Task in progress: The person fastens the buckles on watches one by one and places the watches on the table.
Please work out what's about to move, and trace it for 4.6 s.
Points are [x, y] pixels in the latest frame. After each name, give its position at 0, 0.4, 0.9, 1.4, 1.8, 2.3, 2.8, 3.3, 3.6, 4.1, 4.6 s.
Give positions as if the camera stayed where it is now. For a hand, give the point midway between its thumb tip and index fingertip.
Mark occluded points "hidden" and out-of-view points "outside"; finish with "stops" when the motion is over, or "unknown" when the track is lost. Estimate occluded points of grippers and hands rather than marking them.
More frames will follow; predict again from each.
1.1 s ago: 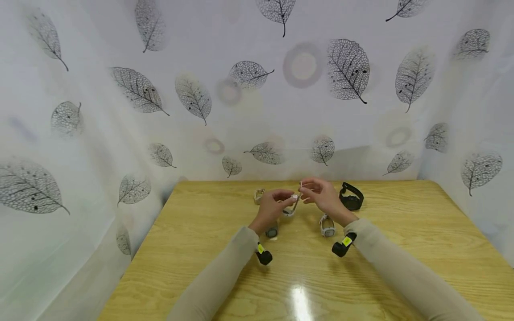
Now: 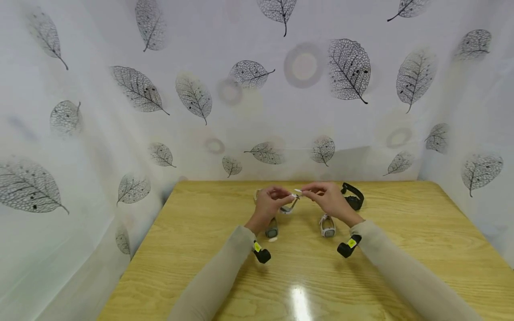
right hand: [301, 193] [301, 197] [301, 196] [301, 199] [303, 201] [301, 203] [300, 198] [296, 202] stops

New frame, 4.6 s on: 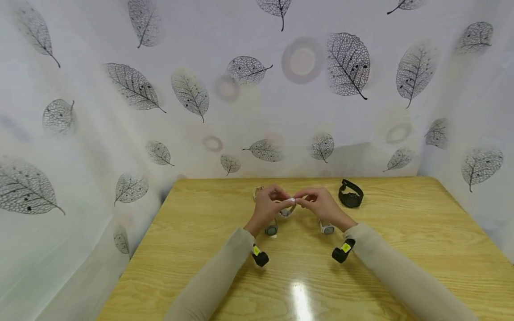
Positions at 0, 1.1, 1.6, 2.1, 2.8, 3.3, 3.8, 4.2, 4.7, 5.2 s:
white watch: [287, 210] [290, 198] stops
left hand: [291, 199] [287, 182] [291, 191] [293, 197] stops
right hand: [294, 199] [295, 191] [300, 189] [299, 192] stops

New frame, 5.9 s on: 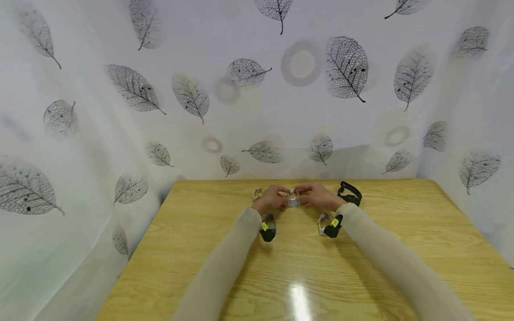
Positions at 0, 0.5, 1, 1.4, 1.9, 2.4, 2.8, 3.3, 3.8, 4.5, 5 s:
left hand: [291, 197] [290, 189] [299, 186] [306, 187] [319, 184] [328, 183] [334, 182] [340, 185] [344, 190] [342, 195] [342, 194]
right hand: [296, 193] [305, 185] [322, 182] [330, 184] [342, 181] [352, 180] [356, 183] [358, 187] [356, 189] [355, 193] [354, 193]

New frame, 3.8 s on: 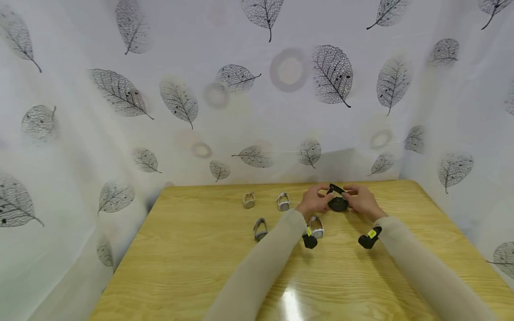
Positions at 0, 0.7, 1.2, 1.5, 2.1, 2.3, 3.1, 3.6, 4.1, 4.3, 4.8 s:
left hand: [333, 192] [331, 197] [330, 196] [330, 196] [329, 193] [328, 192] [325, 190] [322, 190] [323, 193] [322, 194] [321, 197]

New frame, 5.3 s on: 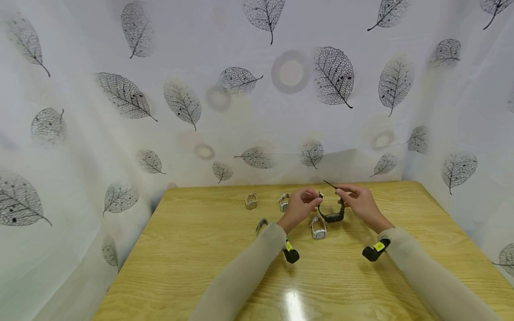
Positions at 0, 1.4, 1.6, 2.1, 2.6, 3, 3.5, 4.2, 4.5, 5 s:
right hand: [335, 189] [335, 193] [333, 194] [332, 196] [329, 199] [329, 198] [329, 199] [328, 199] [329, 198] [326, 194]

